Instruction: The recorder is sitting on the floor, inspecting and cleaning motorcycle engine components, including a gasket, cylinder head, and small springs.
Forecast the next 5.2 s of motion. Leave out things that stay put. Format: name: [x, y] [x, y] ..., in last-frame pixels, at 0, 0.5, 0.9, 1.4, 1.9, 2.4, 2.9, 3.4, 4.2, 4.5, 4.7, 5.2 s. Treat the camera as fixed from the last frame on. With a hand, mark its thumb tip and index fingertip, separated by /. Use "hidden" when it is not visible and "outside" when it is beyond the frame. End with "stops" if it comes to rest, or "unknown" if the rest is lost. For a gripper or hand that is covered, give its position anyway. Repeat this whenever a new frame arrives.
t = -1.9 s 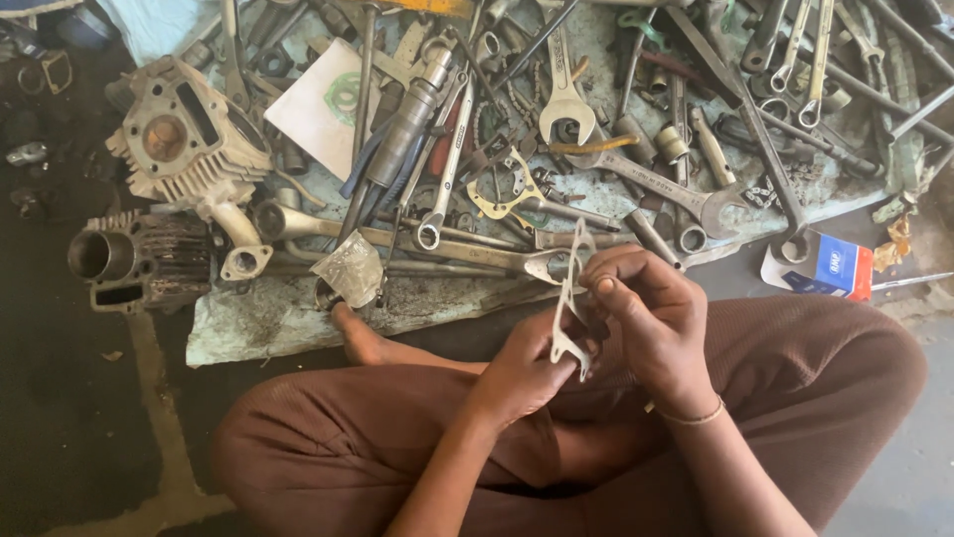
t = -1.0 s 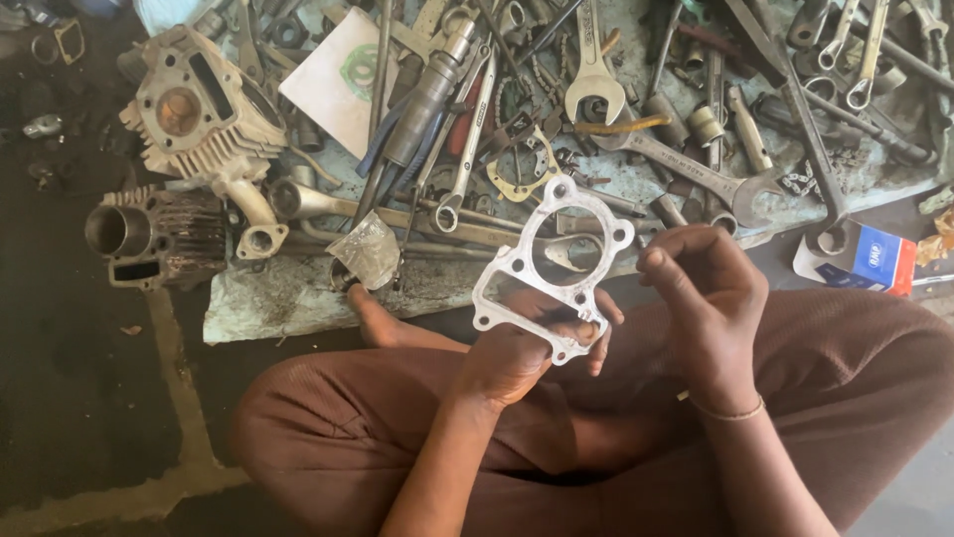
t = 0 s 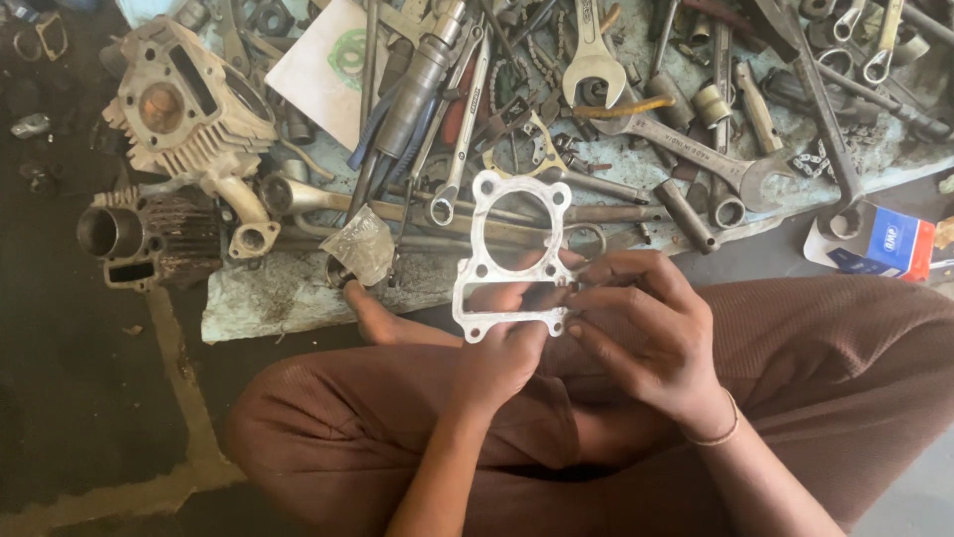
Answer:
silver metal cylinder gasket: [516, 260] [550, 273] [582, 271] [558, 244] [558, 240] [549, 229] [551, 228] [549, 227] [603, 248] [619, 265] [630, 279] [631, 286]
left hand: [547, 303]/[571, 260] [557, 301]/[574, 263] [574, 323]/[579, 269] [562, 300]/[570, 272] [563, 301]/[575, 278] [552, 290]/[559, 270] [550, 289]/[551, 260] [546, 288]/[548, 256] [549, 297]/[560, 299] [554, 298]/[567, 294] [551, 300]/[570, 300] [556, 303]/[575, 302]
right hand: [577, 329]/[579, 297] [576, 323]/[578, 298] [584, 307]/[589, 289] [609, 291]/[613, 285] [658, 263]/[650, 261] [607, 306]/[610, 298] [571, 324]/[576, 309] [566, 367]/[571, 347] [623, 307]/[595, 287] [626, 312]/[574, 320] [629, 329]/[585, 335] [608, 342]/[588, 344]

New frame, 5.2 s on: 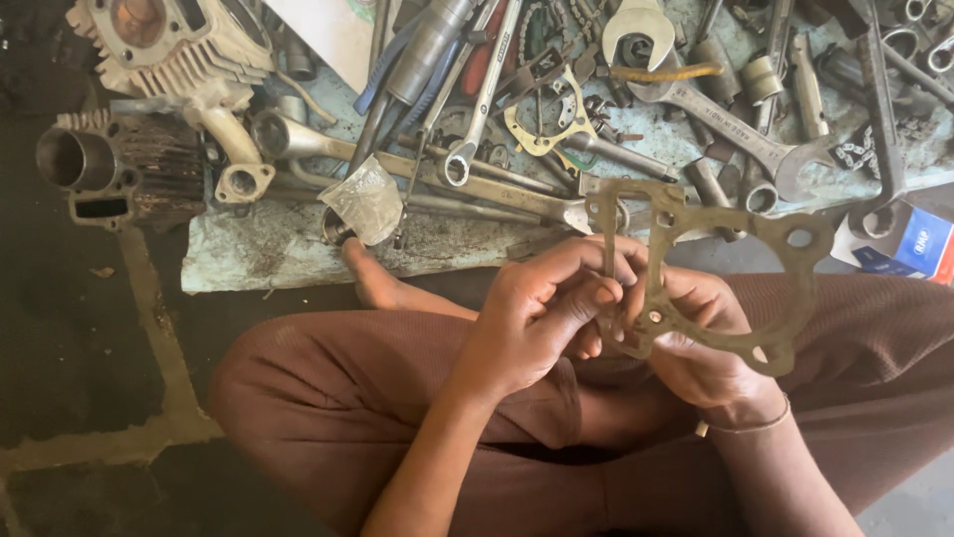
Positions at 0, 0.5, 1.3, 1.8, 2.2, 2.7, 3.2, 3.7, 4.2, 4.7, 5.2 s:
silver metal cylinder gasket: [701, 274] [575, 320] [537, 293] [547, 300] [540, 304] [631, 314] [683, 234] [690, 266] [686, 267] [679, 269] [674, 266]
left hand: [611, 285]/[628, 284] [600, 287]/[615, 277] [597, 272]/[615, 281] [608, 280]/[623, 289] [603, 284]/[622, 278] [620, 307]/[629, 298] [628, 297]/[628, 293] [627, 332]/[642, 308] [633, 334]/[642, 309] [637, 338]/[642, 312] [633, 327]/[639, 306]
right hand: [663, 334]/[634, 331] [635, 324]/[630, 314] [703, 293]/[690, 290] [696, 261]/[714, 220] [682, 266]/[708, 216] [686, 282]/[688, 241] [760, 290]/[791, 270] [668, 280]/[708, 265] [666, 282]/[688, 263] [662, 276]/[684, 259] [669, 274]/[695, 259]

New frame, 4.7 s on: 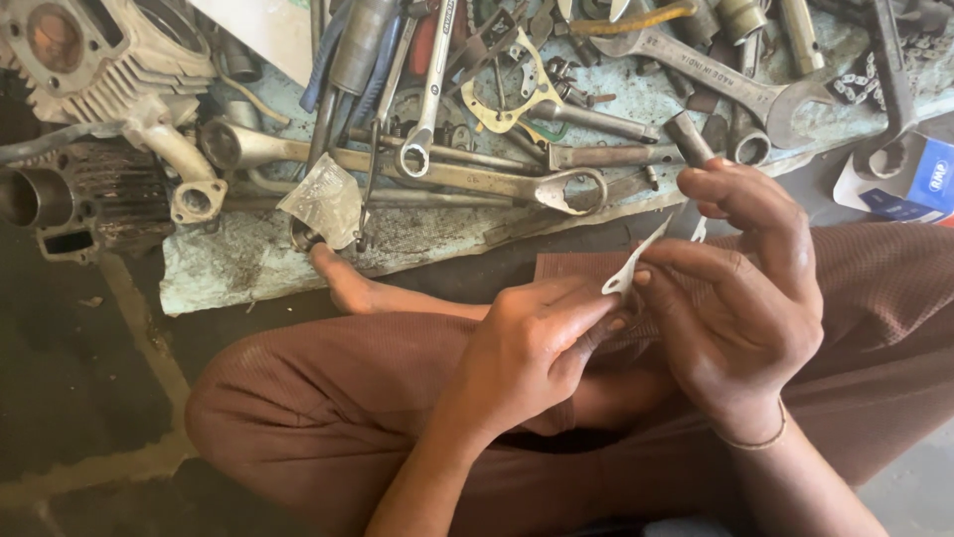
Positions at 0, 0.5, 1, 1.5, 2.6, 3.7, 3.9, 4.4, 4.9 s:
silver metal cylinder gasket: [653, 251] [647, 247] [608, 201] [591, 201] [539, 243] [552, 255] [566, 259] [576, 264] [584, 282]
left hand: [616, 327]/[618, 299] [611, 316]/[614, 294] [574, 284]/[578, 253] [584, 272]/[567, 257] [579, 271]/[566, 256] [560, 286]/[548, 277] [553, 286]/[544, 279] [534, 292]/[530, 290] [527, 297]/[527, 298]
right hand: [634, 261]/[653, 243] [642, 257]/[667, 240] [591, 291]/[611, 261] [604, 283]/[600, 257] [596, 275]/[601, 262] [586, 276]/[602, 267] [588, 276]/[602, 267] [592, 276]/[601, 272] [619, 266]/[617, 265]

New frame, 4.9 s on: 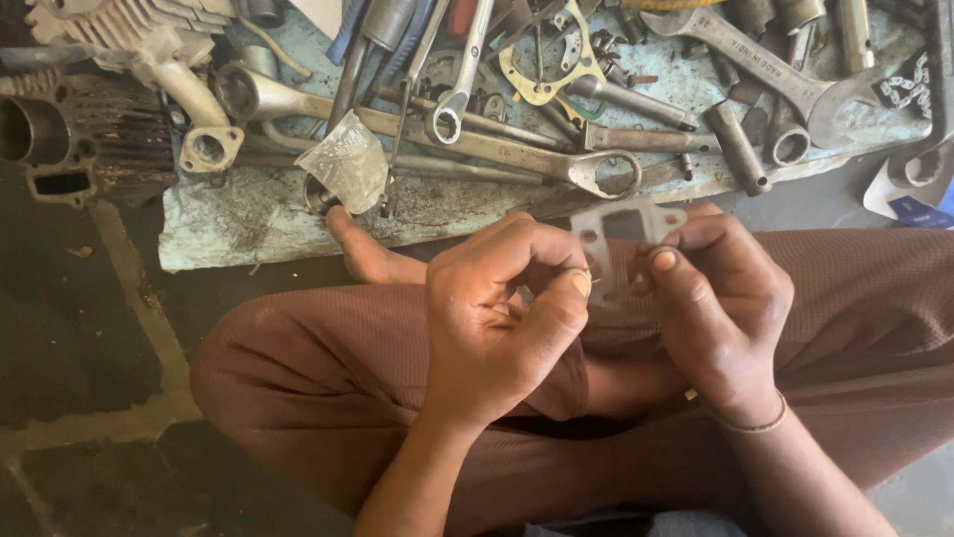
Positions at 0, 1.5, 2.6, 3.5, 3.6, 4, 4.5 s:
silver metal cylinder gasket: [623, 272] [609, 260] [608, 260] stops
left hand: [576, 281]/[576, 283] [594, 233]/[580, 205] [574, 236]/[577, 202] [553, 231]/[576, 200] [553, 233]/[578, 199] [558, 229]/[577, 195] [564, 247]/[588, 218]
right hand: [664, 258]/[661, 256] [636, 252]/[646, 248] [648, 254]/[649, 260] [639, 254]/[651, 255] [639, 254]/[651, 255] [652, 251]/[655, 255] [643, 249]/[655, 251]

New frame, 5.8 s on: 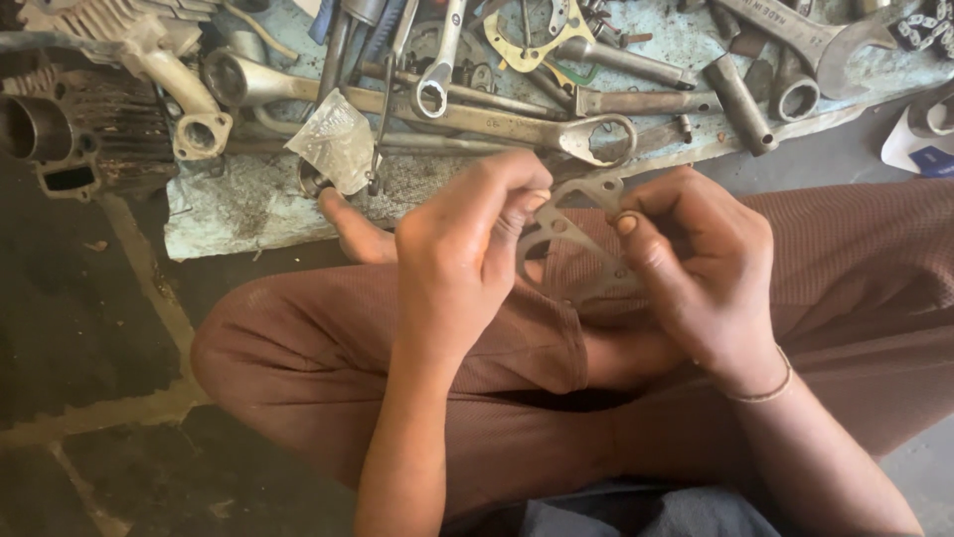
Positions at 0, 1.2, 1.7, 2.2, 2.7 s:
silver metal cylinder gasket: [575, 242] [595, 236] [609, 231] [599, 233] [600, 233]
left hand: [539, 182]/[530, 175] [568, 191]/[553, 191] [574, 185]/[570, 171] [579, 188]/[565, 184] [567, 185]/[562, 172]

